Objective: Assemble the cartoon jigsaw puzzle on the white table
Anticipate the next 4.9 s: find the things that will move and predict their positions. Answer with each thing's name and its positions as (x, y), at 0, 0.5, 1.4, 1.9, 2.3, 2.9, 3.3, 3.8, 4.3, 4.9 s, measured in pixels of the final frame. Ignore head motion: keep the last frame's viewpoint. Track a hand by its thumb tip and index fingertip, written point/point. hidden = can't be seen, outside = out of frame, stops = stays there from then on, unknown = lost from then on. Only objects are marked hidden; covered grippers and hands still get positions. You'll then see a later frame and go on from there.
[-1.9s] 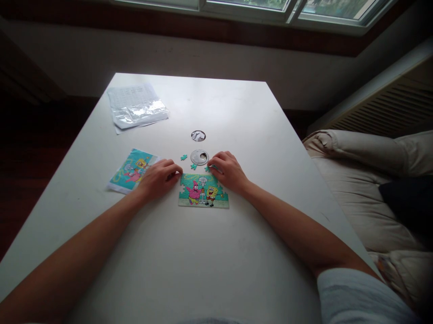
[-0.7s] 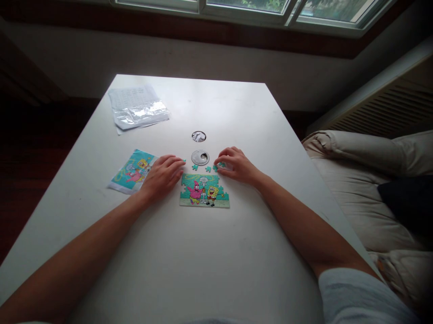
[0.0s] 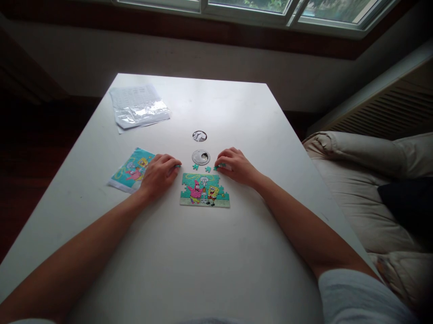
partly assembled cartoon jigsaw puzzle: (205, 190) (205, 190) (205, 190) (205, 190) (205, 190) (205, 190) (205, 190) (205, 190) (193, 192) (193, 190)
small teal jigsaw piece: (216, 168) (215, 167) (200, 182) (183, 181) (184, 185) (185, 187) (186, 189) (185, 190) hidden hidden
left hand: (177, 168)/(182, 166) (178, 168)/(182, 166) (198, 183)/(199, 180) (182, 181)/(182, 181) (184, 185)/(182, 187) (184, 186)/(184, 190) (182, 189)/(184, 195) (180, 190)/(180, 197) (183, 199)/(188, 196) (196, 219)/(206, 188)
right hand: (219, 169)/(216, 167) (219, 166)/(218, 167) (202, 183)/(205, 179) (209, 174)/(206, 170) (209, 176)/(204, 171) (210, 176)/(204, 172) (210, 175)/(204, 172) (210, 175)/(204, 173) (231, 152)/(226, 152) (231, 161)/(227, 158)

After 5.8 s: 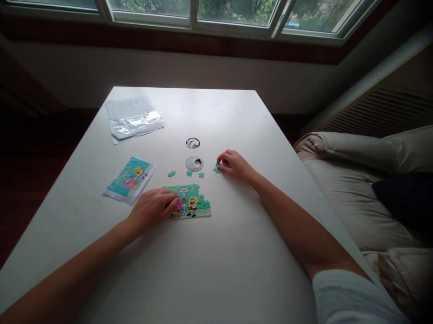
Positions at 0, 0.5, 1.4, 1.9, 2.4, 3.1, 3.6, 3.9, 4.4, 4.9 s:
partly assembled cartoon jigsaw puzzle: (185, 202) (183, 200) (181, 199) (182, 201) (180, 199) (179, 198) (179, 198) (178, 200) (176, 201) (173, 203)
small teal jigsaw piece: (189, 173) (189, 173) (189, 173) (199, 179) (199, 182) (193, 189) (193, 189) (191, 189) (189, 190) (187, 191)
left hand: (179, 200)/(170, 209) (178, 202)/(172, 207) (190, 229)/(200, 201) (183, 207)/(187, 205) (182, 204)/(185, 201) (182, 205)/(187, 199) (183, 204)/(188, 198) (185, 205)/(192, 193) (185, 205)/(191, 194) (182, 203)/(189, 196)
right hand: (219, 167)/(219, 164) (222, 167)/(217, 165) (201, 178)/(194, 173) (203, 181)/(200, 178) (201, 183)/(200, 181) (197, 189)/(196, 189) (196, 189)/(196, 190) (194, 190)/(194, 190) (195, 191)/(194, 194) (194, 195)/(192, 196)

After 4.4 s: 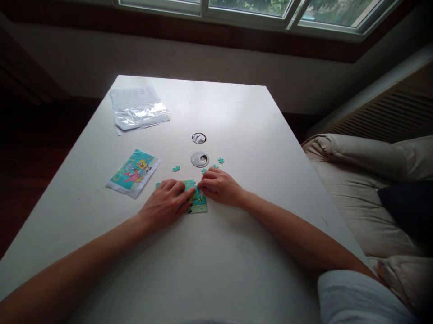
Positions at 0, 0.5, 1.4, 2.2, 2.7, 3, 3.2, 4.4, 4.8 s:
partly assembled cartoon jigsaw puzzle: (181, 197) (178, 199) (177, 203) (176, 213) (176, 216) (176, 217) (176, 217) (181, 199) (181, 199)
small teal jigsaw piece: (177, 168) (177, 168) hidden (183, 187) (183, 189) (182, 186) (182, 185) (183, 179) (183, 179)
left hand: (190, 201)/(196, 190) (187, 200)/(195, 193) (180, 186)/(182, 186) (182, 188)/(183, 186) (181, 190)/(179, 190) (182, 189)/(179, 189) (185, 195)/(185, 194) (188, 205)/(197, 196) (188, 204)/(197, 195)
right hand: (201, 189)/(199, 190) (200, 192)/(197, 193) (203, 186)/(200, 187) (202, 185)/(200, 187) (211, 169)/(208, 169) (208, 175)/(203, 173) (213, 171)/(204, 170) (223, 163)/(222, 161) (217, 169)/(216, 167)

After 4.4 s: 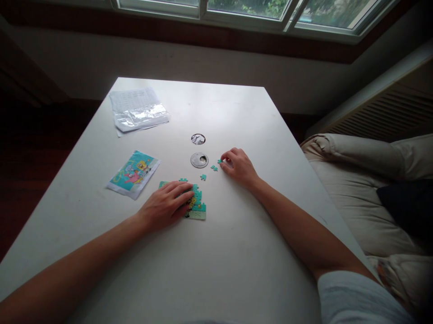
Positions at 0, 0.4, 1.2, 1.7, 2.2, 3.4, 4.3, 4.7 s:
small teal jigsaw piece: (214, 167) (213, 167) (209, 168) (205, 177) (200, 186) (198, 185) (198, 186) hidden
right hand: (222, 163)/(221, 161) (216, 169)/(215, 168) (214, 171)/(207, 168) (224, 158)/(224, 159) (203, 181)/(198, 182) (200, 185)/(201, 184) (205, 180)/(202, 182) (205, 180)/(203, 182)

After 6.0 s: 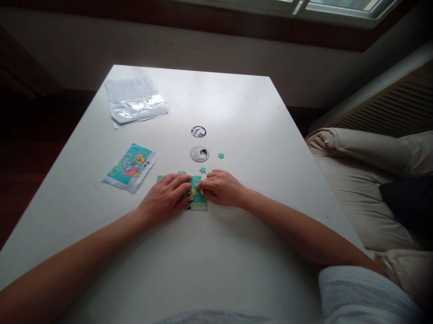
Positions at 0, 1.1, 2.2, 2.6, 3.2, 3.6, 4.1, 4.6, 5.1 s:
partly assembled cartoon jigsaw puzzle: (181, 193) (178, 195) (176, 207) (176, 210) (176, 210) (176, 210) (176, 210) (177, 201) (176, 189)
small teal jigsaw piece: (203, 170) (203, 170) (201, 175) (204, 175) (204, 175) (204, 175) (203, 176) (203, 180) (203, 180)
small teal jigsaw piece: (221, 156) (215, 157) hidden hidden hidden hidden hidden (215, 158) (210, 165)
left hand: (188, 197)/(192, 190) (188, 200)/(195, 188) (186, 199)/(188, 196) (174, 177)/(178, 171) (177, 181)/(177, 181) (180, 181)/(181, 178) (176, 180)/(176, 182) (188, 206)/(191, 197) (185, 195)/(192, 188)
right hand: (203, 191)/(201, 193) (218, 159)/(216, 156) (205, 177)/(203, 175) (209, 169)/(206, 170) (207, 172)/(204, 173) (210, 167)/(208, 169) (207, 178)/(203, 176) (218, 160)/(217, 156) (214, 167)/(208, 166)

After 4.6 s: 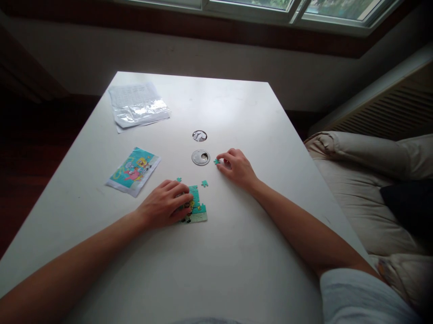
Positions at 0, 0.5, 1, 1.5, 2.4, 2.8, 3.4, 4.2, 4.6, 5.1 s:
partly assembled cartoon jigsaw puzzle: (179, 204) (178, 192) (178, 194) stops
small teal jigsaw piece: (216, 162) (211, 169) stops
left hand: (190, 209)/(193, 200) (187, 198)/(194, 192) (187, 199)/(193, 194) (186, 196)/(190, 191) (191, 204)/(191, 183) (192, 203)/(193, 184) (191, 201)/(192, 183) (190, 204)/(201, 200) stops
right hand: (220, 164)/(218, 160) (215, 171)/(209, 169) (213, 172)/(209, 170) (212, 172)/(209, 170) (203, 184)/(200, 184) (203, 186)/(199, 185) stops

